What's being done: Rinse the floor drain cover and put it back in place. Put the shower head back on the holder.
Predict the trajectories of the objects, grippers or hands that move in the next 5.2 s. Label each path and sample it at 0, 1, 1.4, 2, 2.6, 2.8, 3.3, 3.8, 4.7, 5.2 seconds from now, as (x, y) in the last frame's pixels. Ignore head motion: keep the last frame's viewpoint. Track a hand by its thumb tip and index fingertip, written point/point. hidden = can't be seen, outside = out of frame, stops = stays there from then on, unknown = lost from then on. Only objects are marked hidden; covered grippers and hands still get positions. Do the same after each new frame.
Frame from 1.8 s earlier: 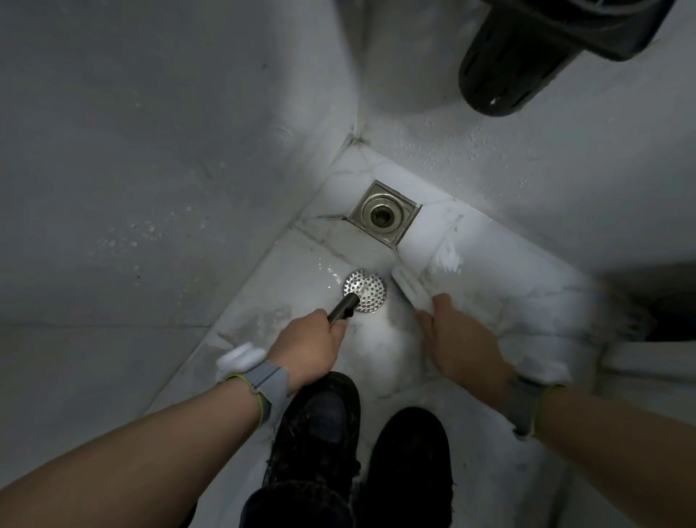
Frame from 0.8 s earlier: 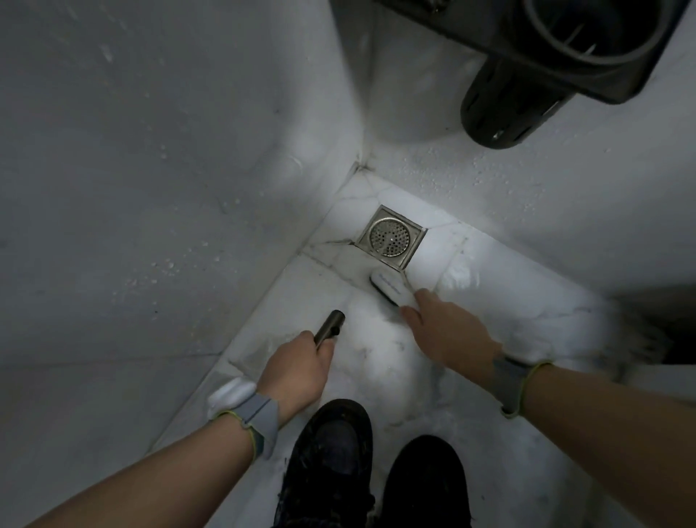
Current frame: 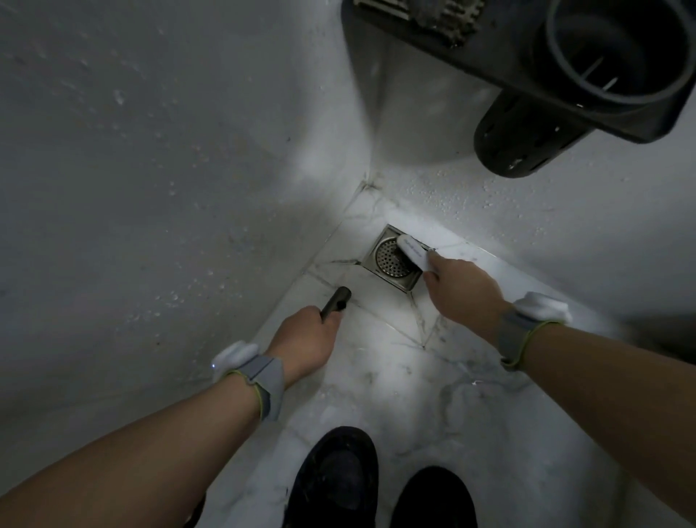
white scrub brush with black bristles: (418, 256) (427, 256) (427, 256) (427, 256) (417, 272) (420, 258) (397, 258) (393, 258) (486, 286) (478, 296)
dark metal handheld shower sprayer: (333, 306) (365, 284) (377, 276) (370, 260) (366, 279) (361, 295) (357, 294) (369, 296) (369, 275) (358, 308)
left hand: (336, 306)/(325, 332) (365, 270)/(365, 276) (363, 285)/(359, 276) (350, 268)/(352, 277) (361, 282)/(349, 281) (365, 296)/(343, 300) (360, 297)/(338, 305) (366, 299)/(350, 310) (372, 280)/(356, 296) (361, 312)/(346, 333)
right hand: (430, 267)/(432, 250) (438, 268)/(440, 266) (440, 268)/(440, 275) (441, 267)/(442, 274) (424, 288)/(430, 263) (431, 275)/(433, 246) (412, 269)/(405, 241) (409, 270)/(403, 243) (487, 295)/(481, 298) (476, 306)/(469, 324)

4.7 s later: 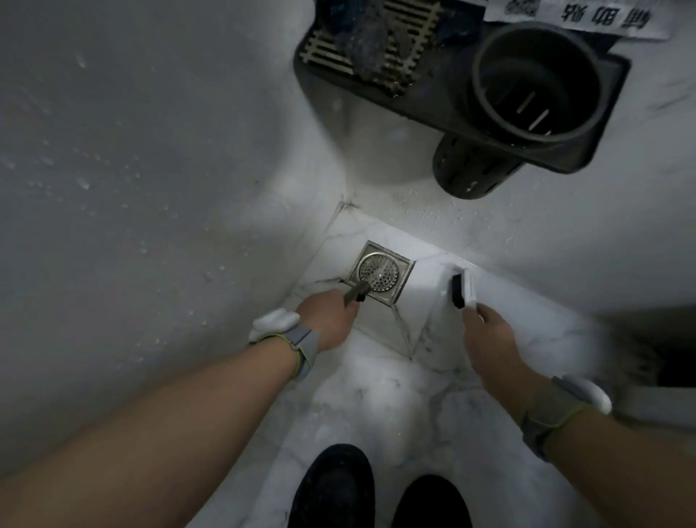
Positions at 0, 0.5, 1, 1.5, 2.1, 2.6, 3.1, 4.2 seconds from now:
white scrub brush with black bristles: (467, 296) (460, 307) (431, 318) (410, 330) (396, 325) (398, 283) (400, 278) hidden
dark metal handheld shower sprayer: (353, 294) (345, 327) (363, 349) (372, 346) (379, 347) (350, 307) (335, 306) hidden
left hand: (356, 299)/(342, 314) (348, 330)/(335, 352) (366, 356)/(347, 373) (373, 350)/(354, 369) (380, 354)/(360, 374) (353, 311)/(336, 330) (338, 307)/(326, 334) unknown
right hand: (468, 305)/(464, 307) (457, 317)/(453, 334) (441, 328)/(435, 345) (423, 331)/(411, 331) (406, 341)/(415, 320) (399, 302)/(407, 314) (407, 294)/(411, 309) unknown

